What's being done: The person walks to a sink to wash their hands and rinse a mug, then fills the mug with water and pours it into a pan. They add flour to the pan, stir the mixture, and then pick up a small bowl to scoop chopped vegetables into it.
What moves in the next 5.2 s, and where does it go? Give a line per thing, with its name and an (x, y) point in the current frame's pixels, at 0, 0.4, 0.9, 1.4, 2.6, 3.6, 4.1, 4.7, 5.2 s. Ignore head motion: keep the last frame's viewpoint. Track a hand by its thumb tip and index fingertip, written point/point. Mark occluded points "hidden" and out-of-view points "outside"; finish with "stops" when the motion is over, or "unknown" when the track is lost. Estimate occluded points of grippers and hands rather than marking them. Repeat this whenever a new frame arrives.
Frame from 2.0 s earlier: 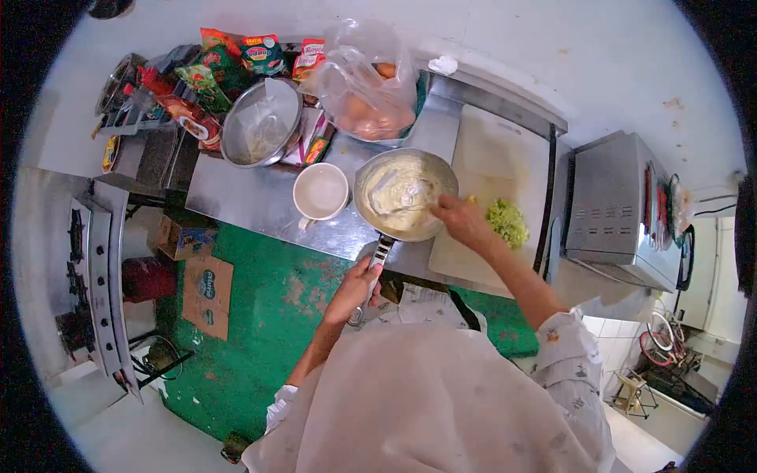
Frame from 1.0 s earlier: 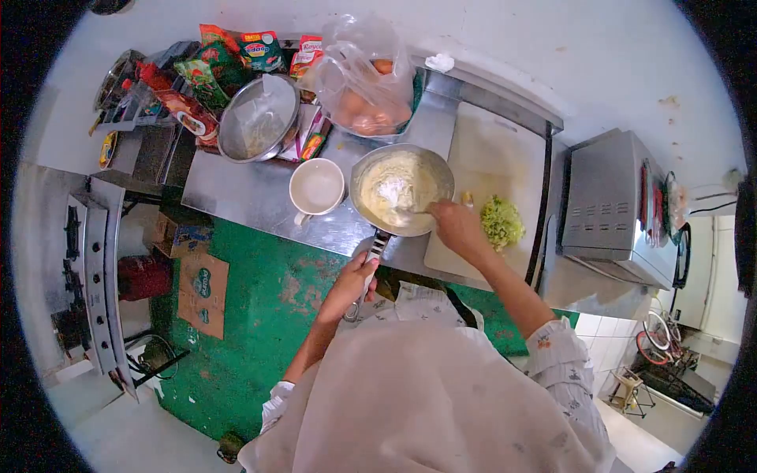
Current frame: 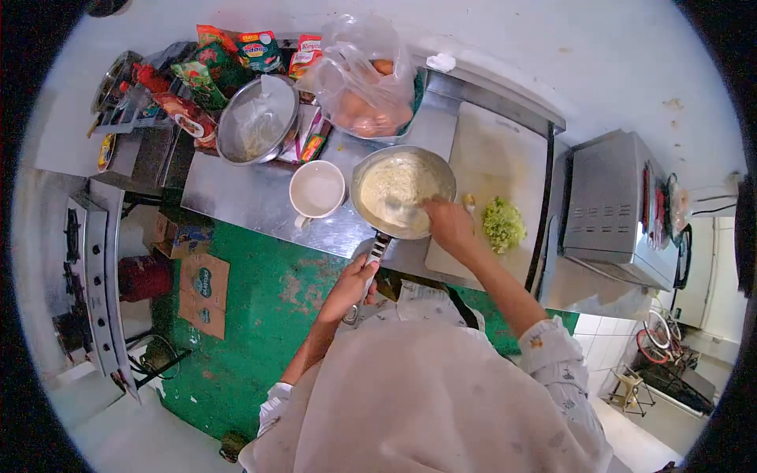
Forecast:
metal spoon: (408, 205) (418, 218) (416, 214) (420, 216) (422, 169) (436, 174) (435, 170) (446, 170) (439, 175)
right hand: (434, 211)/(428, 204) (444, 224)/(439, 215) (443, 219)/(437, 211) (448, 218)/(441, 214) (443, 184)/(434, 172) (458, 189)/(450, 174) (456, 184)/(447, 169) (471, 182)/(460, 165) (456, 185)/(447, 171)

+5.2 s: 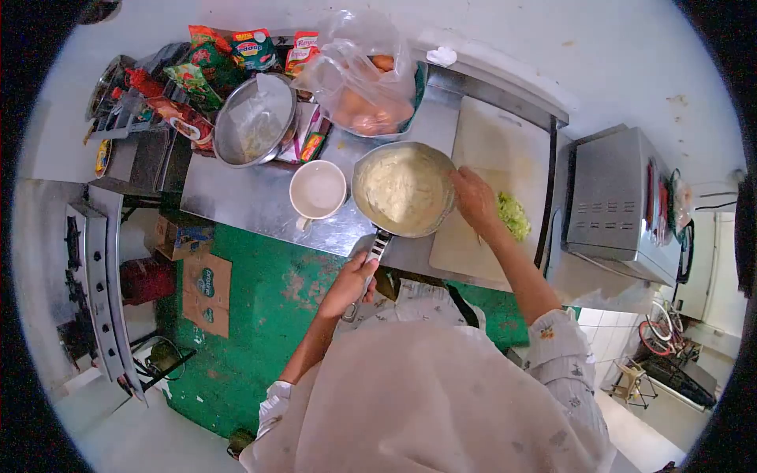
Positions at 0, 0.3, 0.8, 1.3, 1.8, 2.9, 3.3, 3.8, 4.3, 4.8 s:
metal spoon: (442, 173) (411, 211) (431, 216) (435, 215) (417, 210) (411, 194) (426, 217) (433, 182) (426, 171) (430, 213)
right hand: (459, 183)/(450, 169) (447, 219)/(433, 206) (450, 218)/(447, 213) (454, 226)/(452, 215) (440, 213)/(435, 204) (436, 199)/(428, 190) (457, 215)/(448, 207) (450, 191)/(442, 184) (436, 187)/(430, 177) (455, 208)/(448, 200)

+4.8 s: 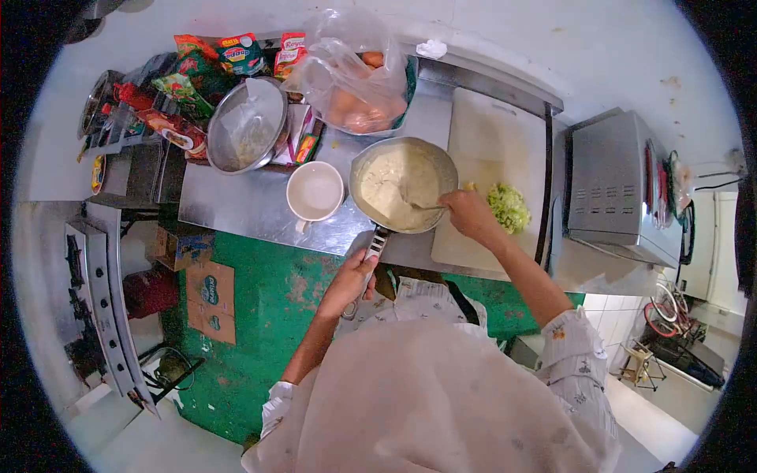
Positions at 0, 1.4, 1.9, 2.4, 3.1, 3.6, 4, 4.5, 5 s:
metal spoon: (429, 208) (442, 199) (421, 208) (420, 207) (421, 171) (412, 181) (406, 181) (421, 174) (434, 159)
right hand: (454, 201)/(447, 193) (462, 199)/(457, 190) (438, 204)/(439, 201) (441, 203)/(437, 199) (440, 182)/(432, 173) (433, 187)/(423, 175) (432, 185)/(418, 172) (440, 185)/(427, 173) (444, 181)/(436, 165)

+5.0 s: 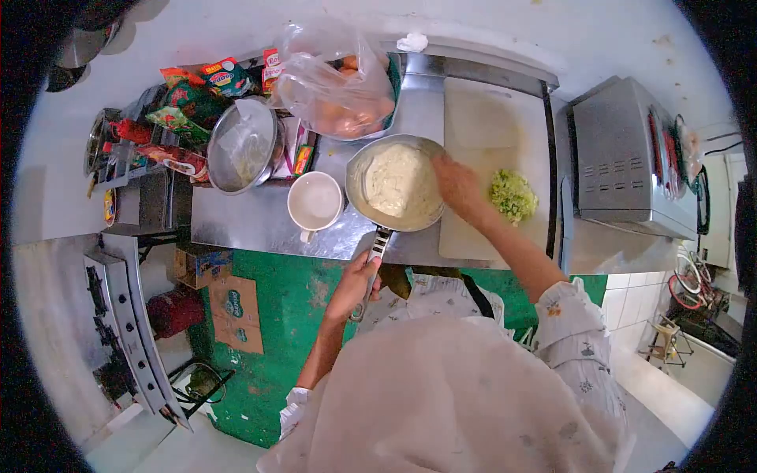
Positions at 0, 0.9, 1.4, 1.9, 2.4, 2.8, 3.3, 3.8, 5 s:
metal spoon: (427, 155) (407, 198) (441, 159) (439, 193) (414, 167) (402, 189) (405, 185) (407, 178) (434, 195)
right hand: (440, 176)/(430, 160) (443, 196)/(430, 184) (458, 178)/(448, 164) (468, 188)/(460, 179) (426, 179)/(423, 172) (426, 194)/(419, 188) (425, 190)/(420, 184) (430, 185)/(425, 179) (456, 189)/(446, 183)

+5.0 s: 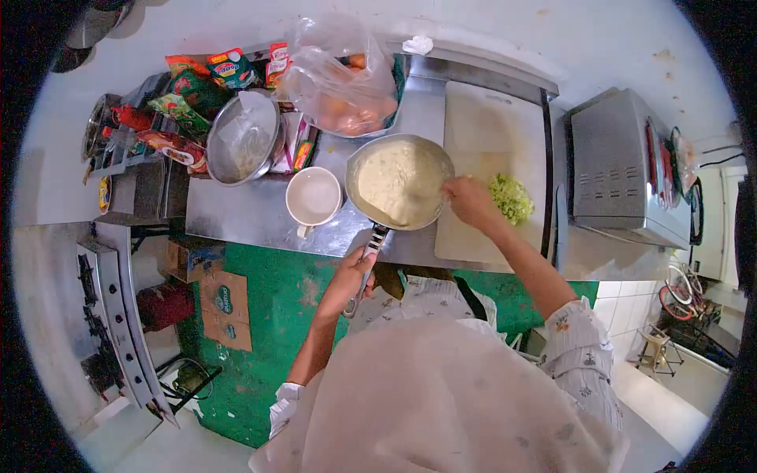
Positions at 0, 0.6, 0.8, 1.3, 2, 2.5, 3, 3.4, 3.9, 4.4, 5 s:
metal spoon: (433, 195) (410, 189) (431, 161) (411, 145) (418, 172) (413, 177) (429, 156) (437, 159) (429, 200) (426, 203) (414, 175)
right hand: (454, 190)/(445, 185) (438, 186)/(428, 176) (448, 177)/(439, 169) (429, 153)/(420, 145) (451, 184)/(442, 169) (437, 185)/(425, 171) (448, 176)/(435, 160) (454, 175)/(446, 160) (454, 190)/(447, 179) (440, 195)/(442, 193) (436, 179)/(427, 168)

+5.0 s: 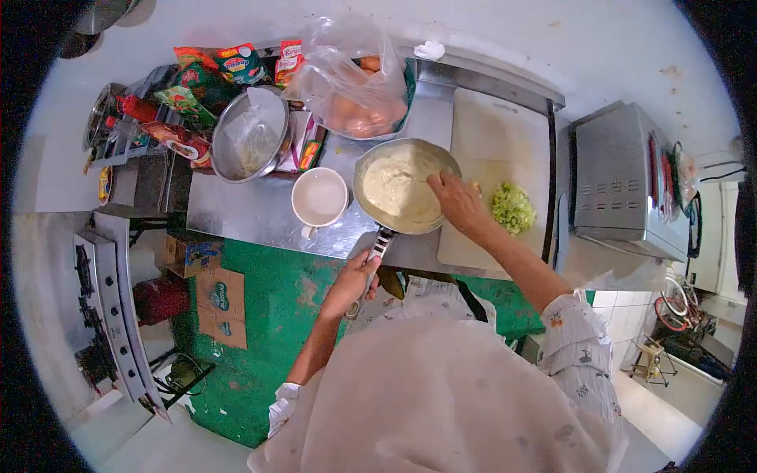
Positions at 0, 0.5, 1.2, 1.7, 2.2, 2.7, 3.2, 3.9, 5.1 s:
metal spoon: (421, 180) (399, 181) (442, 166) (440, 165) (442, 165) (443, 169) (446, 167) (443, 194) (456, 201)
white mug: (319, 197) (319, 197) (319, 197) (319, 197) (319, 197) (319, 197) (319, 198) (307, 197) (373, 176)
left hand: (378, 255)/(381, 255) (378, 254)/(382, 258) (377, 255)/(382, 259) (379, 256)/(384, 260) (379, 257)/(386, 256) (325, 246)/(312, 237) (325, 225)/(316, 218) (312, 228)/(306, 223) (361, 212)/(351, 197)
right hand: (443, 185)/(435, 174) (430, 182)/(415, 167) (461, 177)/(457, 167) (455, 173)/(453, 162) (458, 172)/(456, 165) (460, 174)/(454, 167) (466, 175)/(459, 163) (466, 193)/(459, 186) (476, 210)/(472, 199)

